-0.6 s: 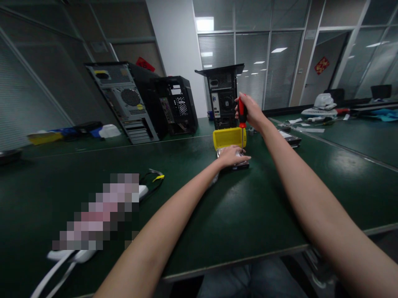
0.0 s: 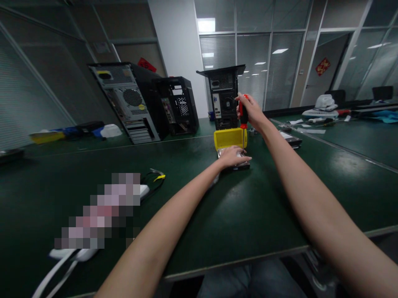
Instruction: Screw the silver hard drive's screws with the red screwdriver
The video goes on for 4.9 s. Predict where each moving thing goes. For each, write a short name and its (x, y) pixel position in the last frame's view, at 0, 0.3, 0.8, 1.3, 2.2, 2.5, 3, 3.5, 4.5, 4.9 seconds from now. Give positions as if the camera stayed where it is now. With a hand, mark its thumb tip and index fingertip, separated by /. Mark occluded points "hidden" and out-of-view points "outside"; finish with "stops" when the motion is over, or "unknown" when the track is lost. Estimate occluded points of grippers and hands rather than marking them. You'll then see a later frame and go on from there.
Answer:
right hand: (242, 92)/(237, 100) (248, 87)/(237, 102) (241, 91)/(239, 101) (240, 94)/(242, 98) (240, 92)/(237, 101) (238, 94)/(236, 100) (243, 92)/(237, 101) (237, 97)/(236, 93) (235, 97)/(237, 97) (246, 91)/(241, 97)

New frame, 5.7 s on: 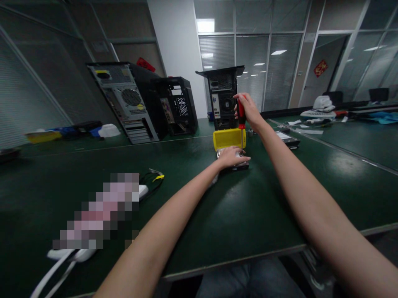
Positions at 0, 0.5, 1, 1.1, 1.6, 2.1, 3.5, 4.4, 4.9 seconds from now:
left hand: (251, 158)/(246, 154) (251, 159)/(245, 154) (250, 158)/(245, 154) (250, 158)/(245, 154) (250, 158)/(245, 154) (250, 158)/(246, 154) (250, 157)/(245, 155) (248, 157)/(236, 144) (218, 145)/(219, 144)
right hand: (239, 93)/(235, 98) (238, 94)/(239, 98) (241, 92)/(239, 98) (246, 89)/(238, 98) (238, 93)/(239, 99) (237, 96)/(236, 95) (229, 111)/(237, 108) (232, 107)/(239, 106) (235, 112)/(235, 110)

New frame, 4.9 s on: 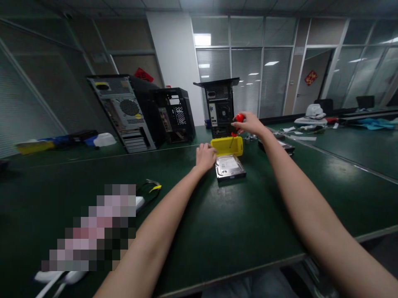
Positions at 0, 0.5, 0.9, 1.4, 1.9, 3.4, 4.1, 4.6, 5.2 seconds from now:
left hand: (216, 154)/(217, 152) (214, 157)/(215, 153) (213, 157)/(214, 154) (213, 158)/(212, 159) (212, 157)/(211, 159) (212, 158)/(212, 155) (212, 158)/(212, 157) stops

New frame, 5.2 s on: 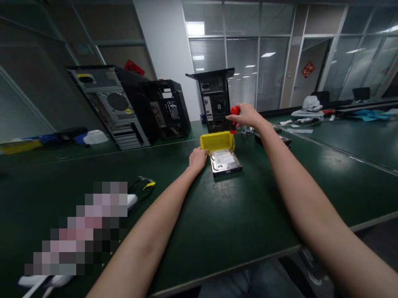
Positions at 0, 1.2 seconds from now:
red and black screwdriver: (233, 126) (243, 116)
left hand: (208, 153)/(210, 152) (219, 143)/(220, 143)
right hand: (227, 120)/(232, 116) (239, 102)/(244, 102)

